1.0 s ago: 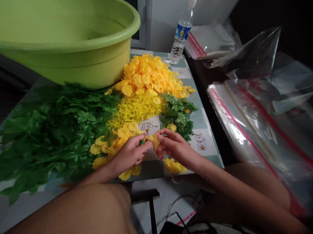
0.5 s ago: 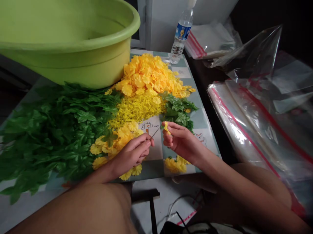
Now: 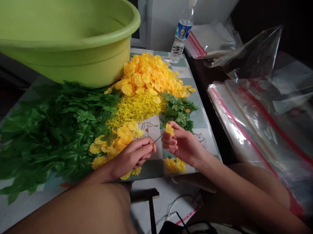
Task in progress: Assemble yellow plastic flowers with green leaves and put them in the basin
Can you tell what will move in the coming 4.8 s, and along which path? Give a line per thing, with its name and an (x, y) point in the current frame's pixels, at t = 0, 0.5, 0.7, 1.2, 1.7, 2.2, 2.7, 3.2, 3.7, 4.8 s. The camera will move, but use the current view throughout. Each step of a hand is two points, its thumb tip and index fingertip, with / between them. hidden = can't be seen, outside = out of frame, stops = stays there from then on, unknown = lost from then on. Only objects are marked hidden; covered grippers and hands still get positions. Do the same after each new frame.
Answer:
thin green plastic stem: (152, 136) (151, 137) (151, 137) (152, 136) (154, 134) (154, 136) (156, 141) (156, 141) (157, 141) hidden
yellow flower petal piece: (169, 129) (157, 138) (151, 144) (149, 145) (147, 149) (147, 150) (149, 153) (150, 153) (150, 153) hidden
yellow flower petal piece: (171, 127) (171, 127) (171, 127) (171, 127) (169, 128) (166, 130) (164, 131) (162, 133) (163, 136) (151, 146)
right hand: (168, 135)/(172, 127) (161, 138)/(159, 136) (154, 146)/(154, 143) (152, 150)/(154, 143) (173, 129)/(172, 132) (171, 126)/(170, 130) (167, 129)/(169, 130) (166, 131)/(165, 131) (166, 136)/(165, 131) (156, 147)/(155, 143)

